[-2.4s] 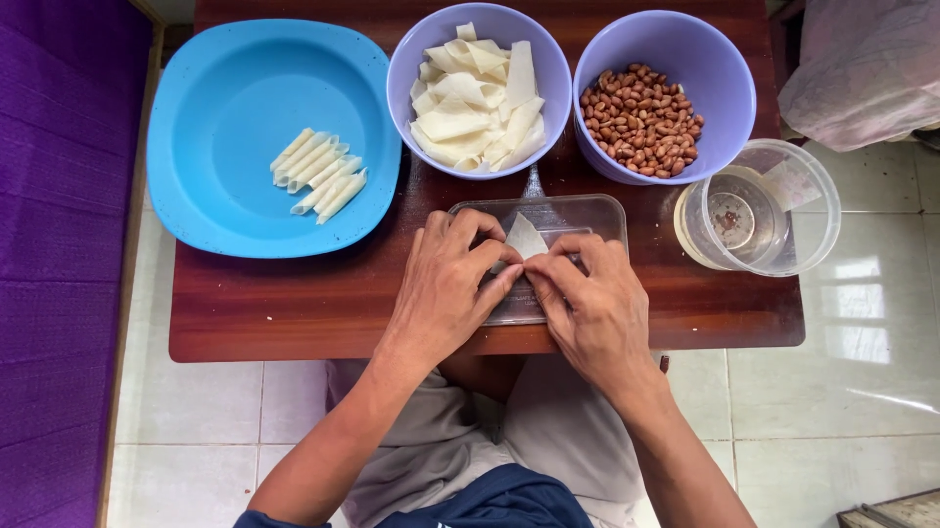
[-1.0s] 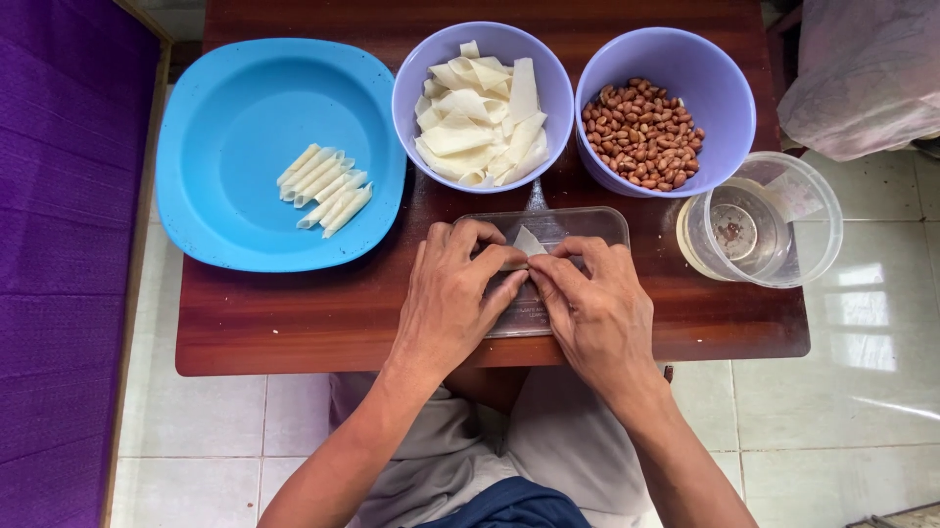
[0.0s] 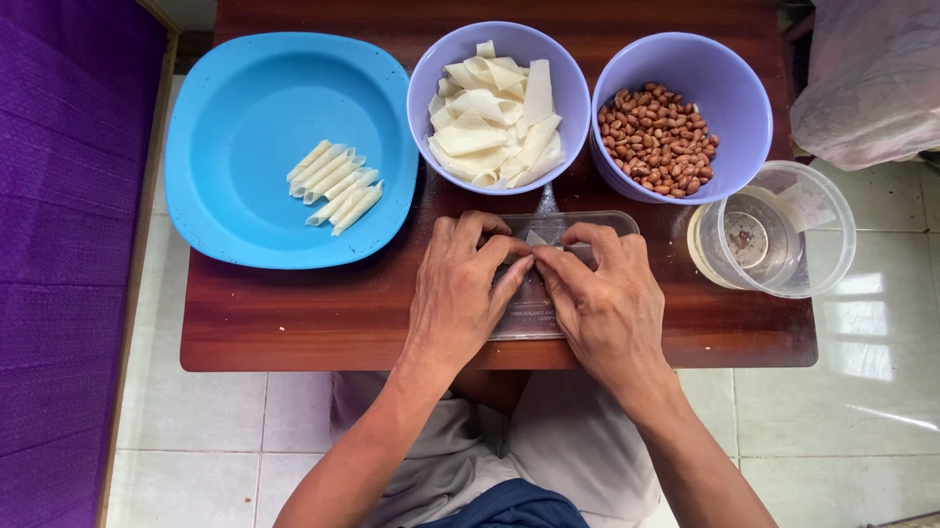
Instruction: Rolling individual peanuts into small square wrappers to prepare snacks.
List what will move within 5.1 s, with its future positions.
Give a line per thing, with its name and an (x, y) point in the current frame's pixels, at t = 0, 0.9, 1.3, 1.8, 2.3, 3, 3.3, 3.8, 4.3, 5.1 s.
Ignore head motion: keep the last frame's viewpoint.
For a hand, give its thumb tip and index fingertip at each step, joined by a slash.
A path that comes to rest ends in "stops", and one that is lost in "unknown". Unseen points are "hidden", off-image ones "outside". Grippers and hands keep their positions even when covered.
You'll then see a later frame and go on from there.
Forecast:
white square wrapper: (536, 245) (524, 248) (526, 249) (587, 279) (573, 276) (560, 268) (556, 284) (556, 285) (551, 298) (561, 284)
left hand: (529, 260)/(523, 259) (525, 256)/(518, 254) (498, 244)/(525, 249) (576, 290)/(587, 263) (570, 292)/(579, 275) (568, 283)/(557, 270) (569, 303)/(544, 290) (577, 317)/(575, 295) (558, 286)/(559, 281) (571, 307)/(572, 324)
right hand: (543, 257)/(539, 251) (544, 250)/(537, 246) (540, 241)/(545, 241) (585, 279)/(574, 288) (581, 278)/(572, 287) (577, 295)/(562, 270) (581, 298)/(547, 288) (564, 300)/(551, 306) (558, 301)/(548, 312) (568, 292)/(544, 298)

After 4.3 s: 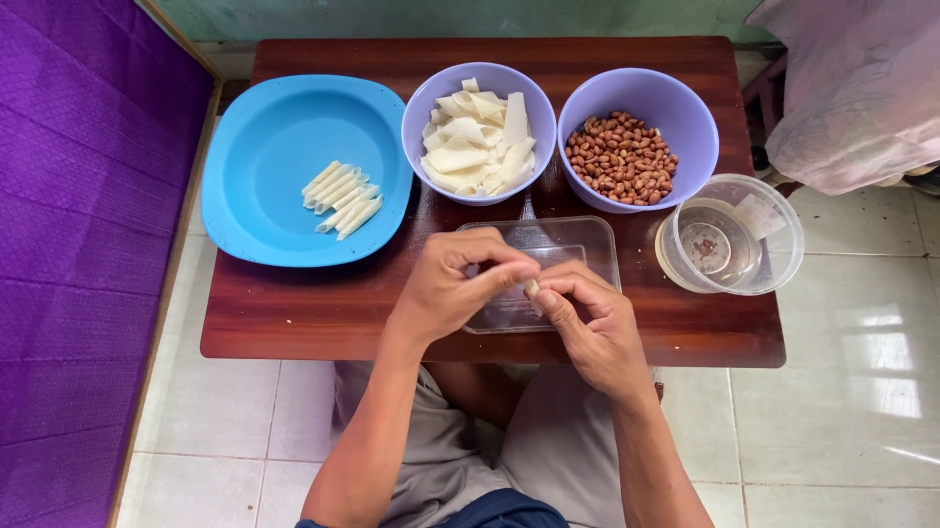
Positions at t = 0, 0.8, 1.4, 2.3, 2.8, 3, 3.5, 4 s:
white square wrapper: (530, 287) (538, 276) (536, 266) (516, 294) (504, 293) (466, 290) (317, 170) (315, 170)
left hand: (533, 274)/(535, 271) (546, 294)/(550, 312) (528, 295)/(531, 299) (514, 283)/(517, 276) (496, 306)/(499, 269) (442, 292)/(450, 285) (265, 160)/(277, 152) (309, 176)/(316, 170)
right hand: (537, 292)/(530, 304) (543, 281)/(524, 289) (542, 269)/(526, 287) (525, 301)/(517, 303) (516, 296)/(507, 305) (486, 294)/(478, 298) (343, 157)/(356, 159) (328, 151)/(348, 156)

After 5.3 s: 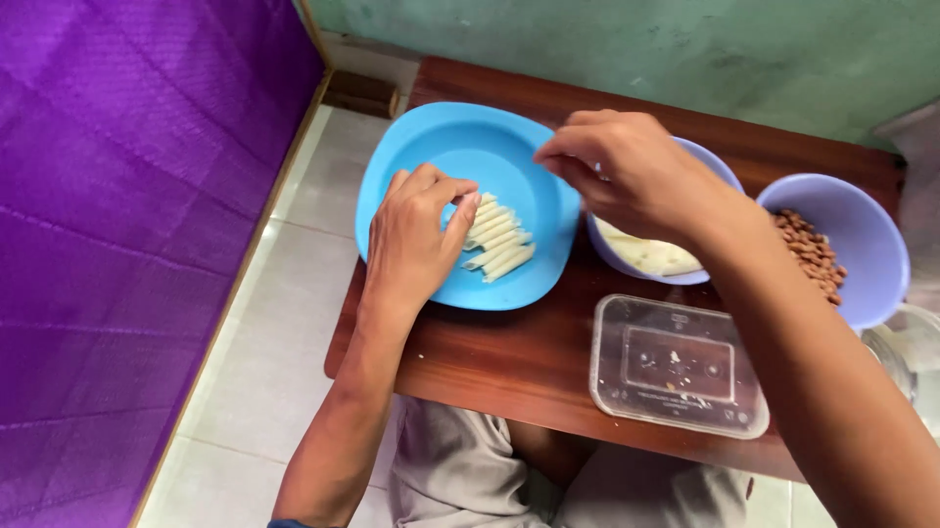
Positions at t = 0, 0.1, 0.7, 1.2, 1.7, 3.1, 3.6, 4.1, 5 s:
white square wrapper: hidden hidden (696, 204) (702, 207) (706, 218) (708, 201) (724, 209) (714, 209) (707, 190)
left hand: (472, 199)/(473, 194) (506, 206)/(508, 189) (729, 173)/(726, 188) (711, 204)/(673, 225) (718, 221)/(705, 207) (717, 202)/(701, 202) (706, 195)/(701, 206) (708, 198)/(701, 208) (725, 215)/(683, 235)
right hand: (554, 170)/(564, 174) (634, 180)/(615, 164) (721, 209)/(705, 208) (693, 237)/(711, 167) (732, 210)/(735, 187) (723, 208)/(729, 200) (743, 199)/(729, 198) (723, 210)/(723, 190) (733, 198)/(717, 195)

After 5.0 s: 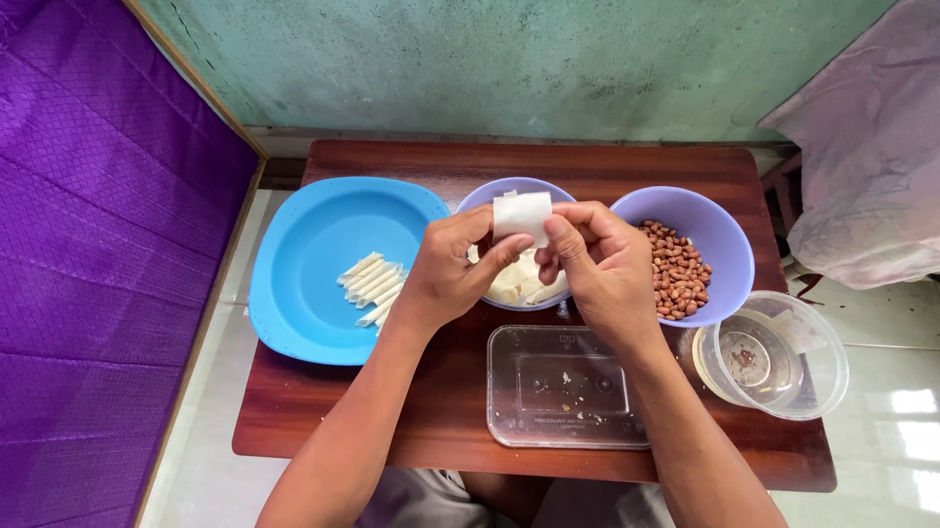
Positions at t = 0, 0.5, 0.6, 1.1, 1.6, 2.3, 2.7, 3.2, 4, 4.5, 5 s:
white square wrapper: (521, 217) (537, 221) (535, 221) (534, 225) (530, 221) (441, 304) (470, 357) (479, 369) (472, 352) (469, 362) (506, 351)
left hand: (530, 239)/(507, 261) (531, 247)/(508, 254) (532, 249)/(504, 254) (524, 247)/(496, 254) (514, 255)/(488, 252) (426, 333)/(419, 309) (442, 377)/(454, 356) (460, 366)/(467, 355) (461, 355)/(453, 324) (454, 356)/(448, 328) (475, 364)/(486, 340)
right hand: (550, 219)/(543, 218) (553, 219)/(549, 218) (553, 221)/(549, 218) (549, 219)/(548, 214) (545, 229)/(545, 218) (456, 319)/(449, 310) (481, 363)/(482, 350) (497, 358)/(497, 348) (478, 367)/(484, 355) (484, 365)/(487, 349) (519, 359)/(529, 331)

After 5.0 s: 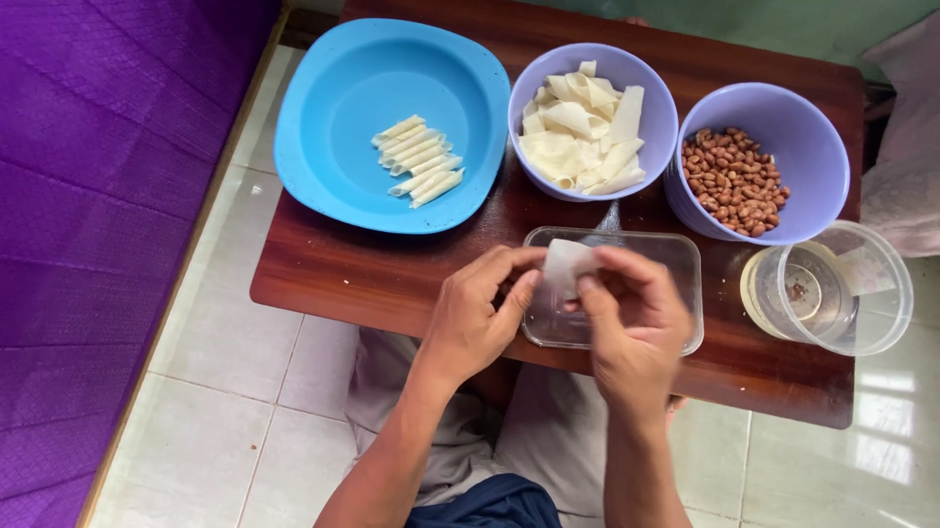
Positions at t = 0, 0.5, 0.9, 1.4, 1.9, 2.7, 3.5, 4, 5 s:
white square wrapper: (567, 268) (610, 301) (597, 294) (602, 295) (604, 292) (610, 288) stops
left hand: (537, 276)/(551, 252) (525, 295)/(567, 268) (527, 291)/(569, 268) (528, 310)/(580, 277) (537, 316)/(571, 285) (672, 226)/(682, 178) (678, 225)/(680, 190) (678, 225)/(682, 190) (681, 227)/(688, 186)
right hand: (583, 278)/(600, 250) (651, 306)/(641, 288) (607, 305)/(608, 286) (616, 309)/(613, 304) (653, 310)/(642, 298) (688, 212)/(693, 158) (784, 199)/(761, 190) (763, 192)/(748, 187) (730, 206)/(728, 203)

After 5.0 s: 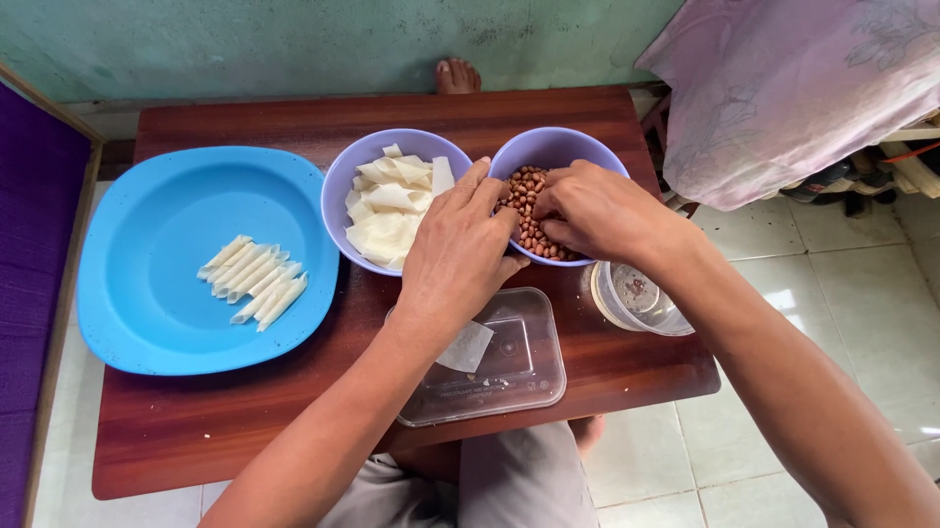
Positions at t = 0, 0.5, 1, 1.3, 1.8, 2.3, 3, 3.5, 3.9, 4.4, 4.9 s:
left hand: (516, 262)/(507, 225) (516, 264)/(507, 230) (468, 369)/(470, 360) (459, 377)/(459, 364) (453, 370)/(454, 356) (452, 369)/(450, 356) (459, 369)/(453, 361) (461, 364)/(459, 355) (467, 361)/(464, 360) stops
right hand: (553, 229)/(553, 225) (580, 204)/(594, 214) (495, 374)/(491, 359) (487, 370)/(473, 353) (479, 370)/(465, 351) (474, 367)/(468, 346) (473, 362)/(468, 351) (475, 357)/(474, 348) (473, 354)/(480, 352) (485, 363)/(475, 356) (482, 360)/(476, 355)

